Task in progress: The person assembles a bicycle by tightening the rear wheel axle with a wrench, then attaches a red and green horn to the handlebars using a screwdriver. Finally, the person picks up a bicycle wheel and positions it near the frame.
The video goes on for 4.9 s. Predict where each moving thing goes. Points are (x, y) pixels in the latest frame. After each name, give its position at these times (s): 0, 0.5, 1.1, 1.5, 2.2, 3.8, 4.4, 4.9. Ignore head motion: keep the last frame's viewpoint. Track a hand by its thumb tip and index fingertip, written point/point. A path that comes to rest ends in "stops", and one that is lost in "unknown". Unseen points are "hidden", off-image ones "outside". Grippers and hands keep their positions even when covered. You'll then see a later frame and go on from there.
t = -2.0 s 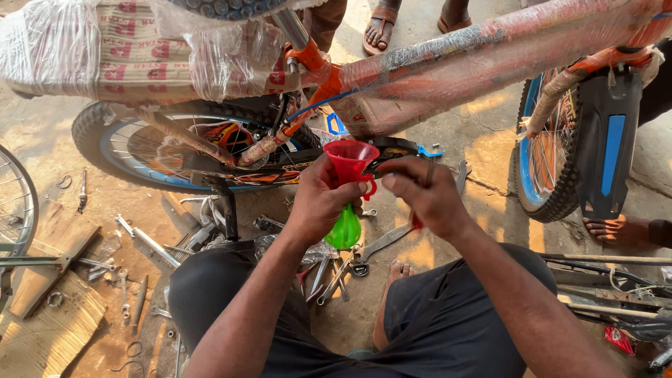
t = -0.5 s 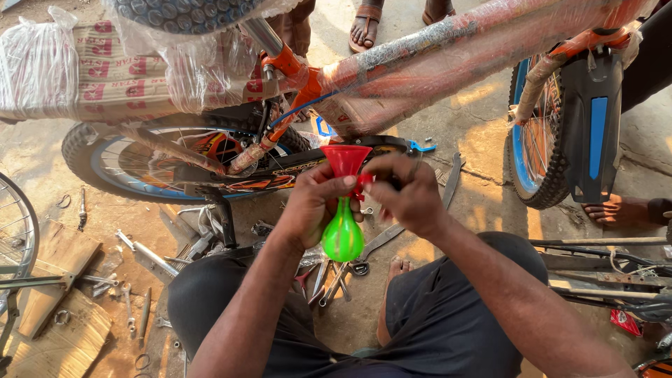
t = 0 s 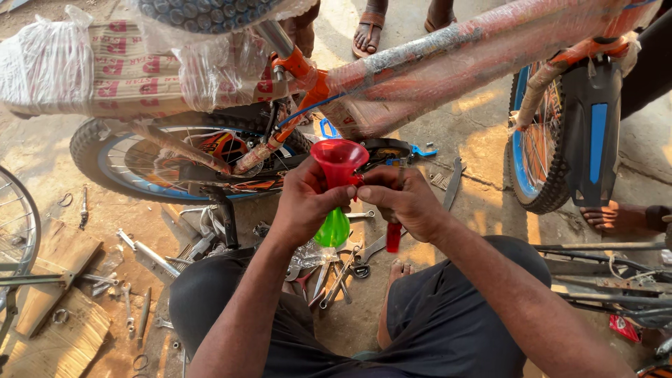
red and green bulb horn: (337, 191) (346, 198) (345, 200) (340, 193) (367, 212) (455, 159) (599, 127) outside
red-handled screwdriver: (395, 229) (437, 175) (417, 207) (405, 226) hidden (485, 201) (617, 177) outside
left hand: (353, 188)/(347, 162) (362, 192)/(362, 170) (358, 187)/(360, 175) (359, 190)/(355, 166) (386, 210)/(386, 188) unknown
right hand: (368, 193)/(362, 193) (378, 188)/(378, 167) (372, 186)/(374, 175) (385, 187)/(375, 186) (393, 209)/(399, 196) (495, 150)/(491, 147) outside outside

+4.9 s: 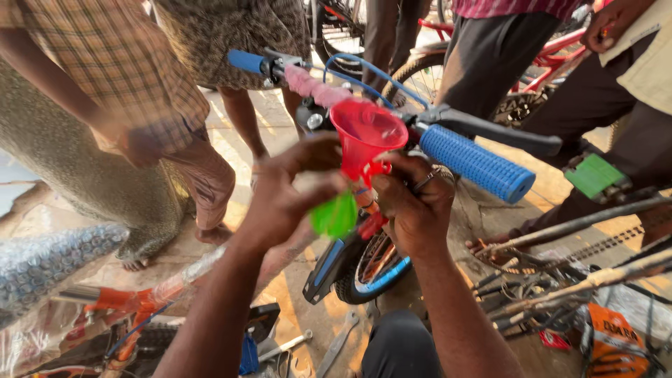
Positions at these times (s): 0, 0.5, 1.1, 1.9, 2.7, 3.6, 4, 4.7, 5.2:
red and green bulb horn: (355, 173) (327, 149) (364, 88) (372, 105) (393, 109) (401, 123) (393, 96) (398, 112) (394, 132)
red-handled screwdriver: (376, 222) (387, 206) (373, 179) (361, 250) (388, 202) (383, 203) (381, 203) (401, 200) (391, 193)
bicycle handlebar with blue grips: (357, 113) (357, 113) (336, 101) (318, 103) (360, 105) (368, 95) (357, 85) stops
left hand: (333, 178)/(337, 144) (339, 151)/(346, 113) (377, 79)/(388, 76) (393, 103)/(402, 112) (416, 108)/(427, 117) (427, 115)/(407, 128) (427, 84)/(442, 89) (420, 103)/(399, 111) (410, 122)/(408, 121)
right hand: (381, 183)/(384, 165) (419, 180)/(413, 170) (415, 161)/(427, 126) (388, 216)/(385, 188) (436, 173)/(417, 165) (430, 175)/(418, 167) (429, 155)/(422, 146) (446, 155)/(446, 139) (435, 160)/(438, 140)

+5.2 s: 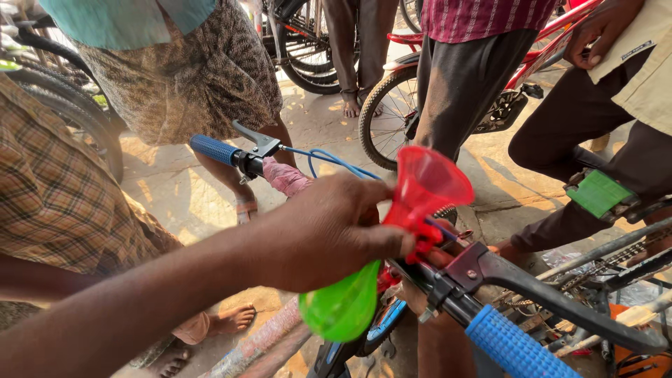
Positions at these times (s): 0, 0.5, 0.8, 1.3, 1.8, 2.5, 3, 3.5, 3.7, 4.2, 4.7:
red and green bulb horn: (384, 244) (383, 225) (380, 231) (375, 230) (377, 235) (381, 239) (378, 235) (355, 205) (359, 209) (315, 161) (332, 205)
red-handled screwdriver: (388, 277) (402, 270) (385, 291) (383, 274) (381, 305) (380, 334) (395, 284) (371, 294) (368, 291) (375, 293) (360, 296)
left hand: (402, 241)/(396, 219) (402, 228)/(393, 234) (396, 240)/(381, 236) (395, 239)/(384, 238) (389, 240)/(370, 238) (422, 237)/(381, 245) (405, 250)/(375, 229) (386, 187)/(370, 208) (387, 192)/(374, 207) (345, 173)/(329, 172) (356, 201)/(348, 201)
right hand: (430, 238)/(428, 206) (485, 263)/(459, 217) (480, 256)/(437, 219) (435, 245)/(422, 218) (418, 261)/(408, 253) (412, 270)/(408, 265) (425, 235)/(418, 225) (407, 210)/(386, 205) (408, 210)/(390, 214) (392, 215)/(379, 219) (388, 218)/(372, 194)

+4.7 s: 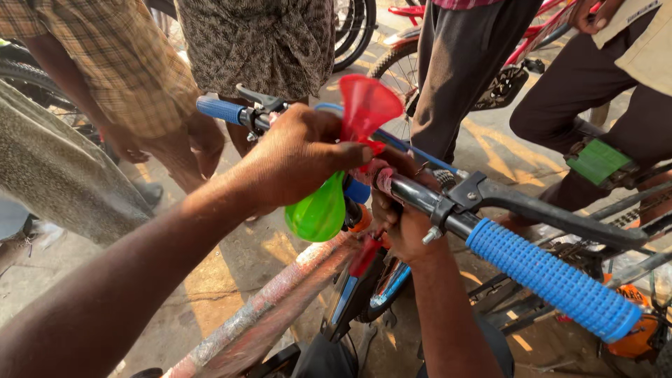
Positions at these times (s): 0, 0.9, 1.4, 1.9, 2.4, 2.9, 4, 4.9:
red and green bulb horn: (344, 160) (403, 189) (402, 184) (403, 182) (406, 186) (410, 198) (410, 223) (408, 225)
red-handled screwdriver: (370, 250) (375, 278) (385, 260) (403, 237) (388, 274) (413, 265) (360, 297) hidden
left hand: (368, 154)/(360, 157) (431, 200)/(410, 183) (439, 191)/(427, 189) (450, 174)/(426, 184) (428, 177)/(413, 182) (429, 196)/(409, 188) (421, 232)/(430, 189) (409, 224)/(441, 179)
right hand: (396, 175)/(381, 155) (430, 229)/(428, 205) (456, 202)/(428, 185) (464, 203)/(439, 216) (441, 212)/(445, 219) (447, 201)/(435, 202) (441, 226)/(439, 235) (414, 224)/(420, 214)

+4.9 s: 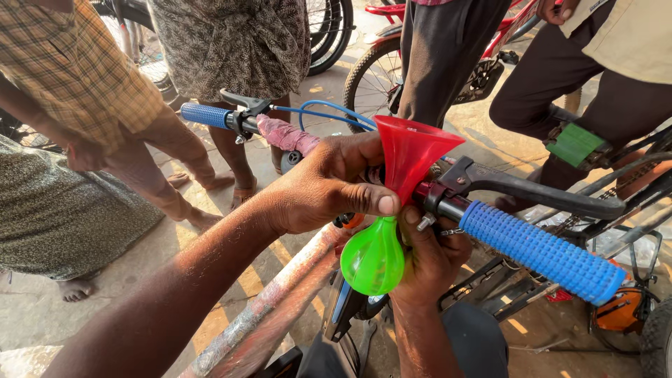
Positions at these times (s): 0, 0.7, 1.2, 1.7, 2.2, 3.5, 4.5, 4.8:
red-handled screwdriver: hidden (400, 349) (406, 288) (337, 292) (330, 303) (354, 303) (337, 241) (335, 240)
left hand: (393, 206)/(421, 162) (382, 207)/(407, 176) (386, 206)/(417, 159) (390, 219)/(417, 173) (388, 191)/(415, 162) (399, 188)/(418, 171) (382, 191)/(403, 160) (381, 188)/(405, 159)
right hand: (399, 210)/(404, 199) (406, 307)/(394, 300) (445, 229)/(422, 229) (438, 219)/(415, 205) (429, 217)/(411, 210) (440, 200)/(419, 194) (406, 215)/(399, 225) (400, 219)/(402, 217)

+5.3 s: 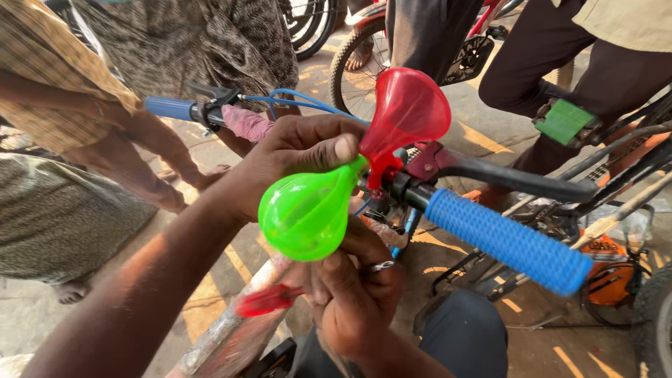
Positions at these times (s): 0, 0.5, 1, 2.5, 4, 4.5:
red-handled screwdriver: (294, 293) (401, 333) (457, 314) (410, 258) (400, 277) (391, 275)
left hand: (349, 143)/(372, 150) (387, 198)/(364, 138) (363, 168)/(362, 140) (376, 170)/(370, 131) (367, 187)/(371, 146) (373, 169)/(365, 143)
right hand: (336, 262)/(329, 245) (372, 325)/(371, 321) (436, 337)/(440, 302) (404, 280)/(420, 245) (421, 297)/(400, 291) (413, 286)/(397, 286)

